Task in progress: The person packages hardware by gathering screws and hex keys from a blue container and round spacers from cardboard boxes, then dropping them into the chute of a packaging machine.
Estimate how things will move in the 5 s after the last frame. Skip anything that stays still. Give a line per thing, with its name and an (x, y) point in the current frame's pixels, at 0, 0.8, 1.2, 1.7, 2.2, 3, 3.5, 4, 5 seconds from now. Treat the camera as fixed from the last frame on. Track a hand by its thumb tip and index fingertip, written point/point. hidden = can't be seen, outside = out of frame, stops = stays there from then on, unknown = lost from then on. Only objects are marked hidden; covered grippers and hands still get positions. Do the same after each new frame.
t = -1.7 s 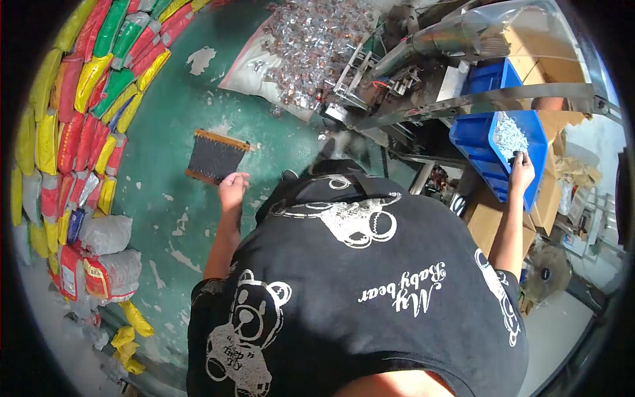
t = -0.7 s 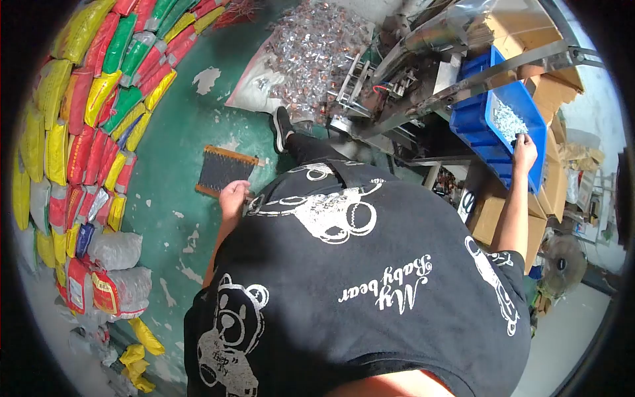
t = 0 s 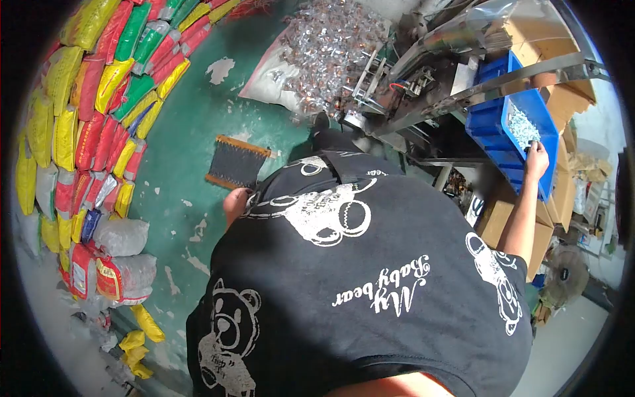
left hand: (245, 191)/(253, 193) (240, 191)/(246, 191) (243, 183)/(249, 182) (246, 183)/(251, 181) (244, 188)/(249, 187) (241, 188)/(248, 186) (249, 180)/(256, 180) (241, 168)/(247, 168) (296, 162)/(301, 163)

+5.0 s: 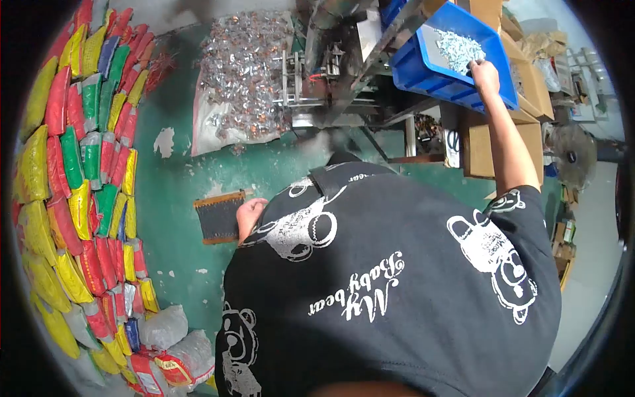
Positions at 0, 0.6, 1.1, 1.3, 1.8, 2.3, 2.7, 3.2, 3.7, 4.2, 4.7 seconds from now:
small bunch of silver screws: hidden hidden hidden hidden hidden hidden hidden hidden (476, 49) (455, 35) (429, 21)
left hand: (259, 202)/(264, 199) (443, 69)/(449, 62) (442, 62)/(442, 62) stops
right hand: (471, 63)/(472, 66) (460, 64)/(459, 67) (484, 70)/(482, 73) (484, 72)/(480, 75) (485, 72)/(481, 75) (479, 75)/(477, 76) (469, 72)/(463, 55) (465, 54)/(461, 55) (474, 38)/(469, 40) (427, 45)/(422, 43) (425, 20)/(423, 20)

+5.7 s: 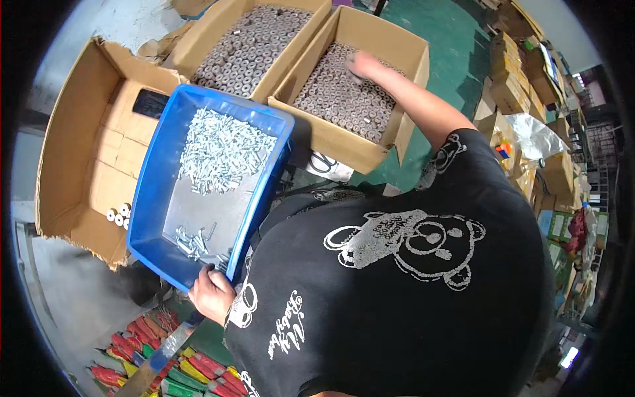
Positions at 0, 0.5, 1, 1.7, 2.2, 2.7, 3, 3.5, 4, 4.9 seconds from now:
handful of round metal spacers: hidden hidden (332, 58) (222, 50) hidden hidden hidden hidden hidden hidden
left hand: (210, 273)/(209, 266) (209, 276)/(207, 268) (208, 276)/(206, 268) (208, 277)/(209, 283) (209, 277)/(209, 286) (211, 279)/(213, 284) (210, 277)/(209, 279) (208, 276)/(207, 273) (206, 277)/(207, 273) (212, 281)/(213, 284)
right hand: (344, 65)/(355, 71) (347, 96)/(347, 97) (329, 52)/(326, 56) (214, 42)/(212, 48) (112, 221)/(124, 214) (129, 299)/(125, 281) (165, 215)/(157, 215) (211, 156)/(210, 160) (207, 162)/(211, 161) (207, 240)/(204, 237)

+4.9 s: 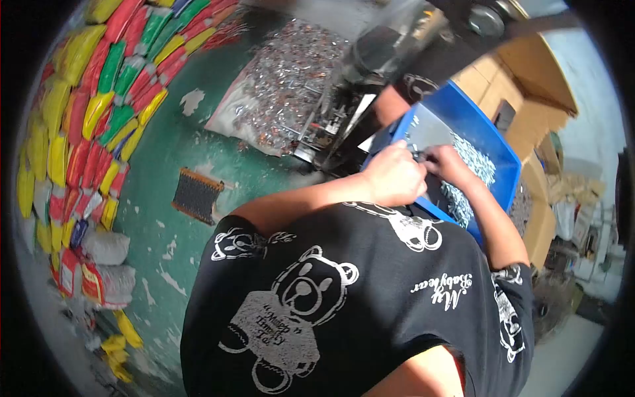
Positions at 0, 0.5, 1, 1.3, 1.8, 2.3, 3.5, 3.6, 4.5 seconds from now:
left hand: (420, 184)/(410, 179) (420, 183)/(415, 178) (416, 176)/(418, 173) (417, 175)/(417, 172) (419, 176)/(421, 173) (421, 177)/(423, 174) (419, 181)/(410, 180) (417, 181)/(408, 180) (419, 180)/(415, 174)
right hand: (422, 165)/(422, 161) (439, 76)/(436, 68) (507, 265)/(501, 266) (462, 270)/(459, 269) (460, 272)/(459, 271) (525, 230)/(521, 229) (428, 72)/(428, 62) (428, 73)/(428, 65) (460, 119)/(458, 109)

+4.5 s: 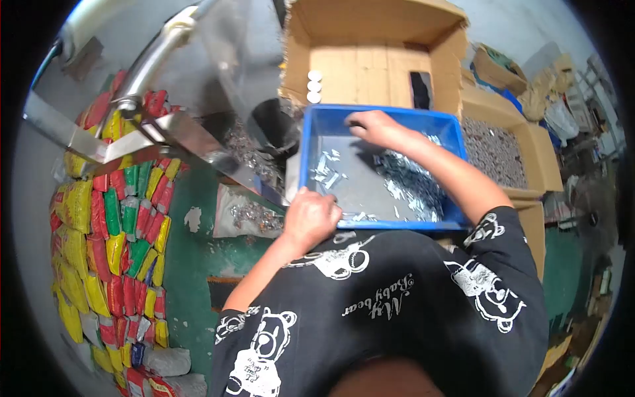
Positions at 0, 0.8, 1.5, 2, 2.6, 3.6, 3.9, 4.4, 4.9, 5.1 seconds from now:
small bunch of screws and hex key: hidden hidden (398, 139) (347, 130) (278, 123) hidden hidden hidden hidden hidden
right hand: (352, 131)/(347, 124) (406, 161)/(406, 161) (394, 132)/(391, 137) (336, 171)/(338, 167) (279, 113)/(283, 112) (488, 232)/(485, 233) (495, 230)/(494, 231) (461, 137)/(461, 131) (398, 73)/(397, 76) (375, 104)/(378, 103)

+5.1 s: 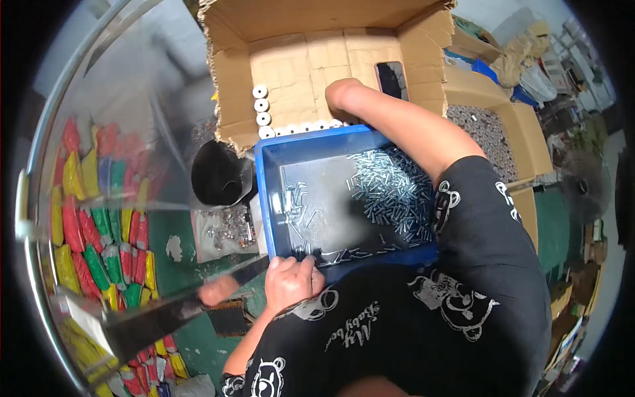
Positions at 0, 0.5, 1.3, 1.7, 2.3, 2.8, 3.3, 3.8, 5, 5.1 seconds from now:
handful of round metal spacers: hidden (338, 125) (358, 100) (219, 172) hidden hidden hidden hidden hidden hidden
small bunch of silver screws: hidden hidden hidden hidden hidden hidden hidden (397, 164) (386, 178) (434, 176)
left hand: (311, 270)/(311, 261) (312, 273)/(311, 260) (313, 272)/(311, 272) (312, 274)/(306, 278) (312, 269)/(311, 266) (314, 270)/(313, 265) (314, 273)/(312, 269) (313, 273)/(309, 272) (325, 268)/(322, 260) (327, 265)/(325, 256)
right hand: (339, 116)/(343, 113) (333, 120)/(356, 125) (344, 99)/(352, 106) (205, 159)/(208, 168) (375, 172)/(374, 166) (389, 178)/(378, 177) (388, 197)/(373, 177) (390, 157)/(390, 163) (390, 167)/(378, 160) (440, 163)/(428, 158)

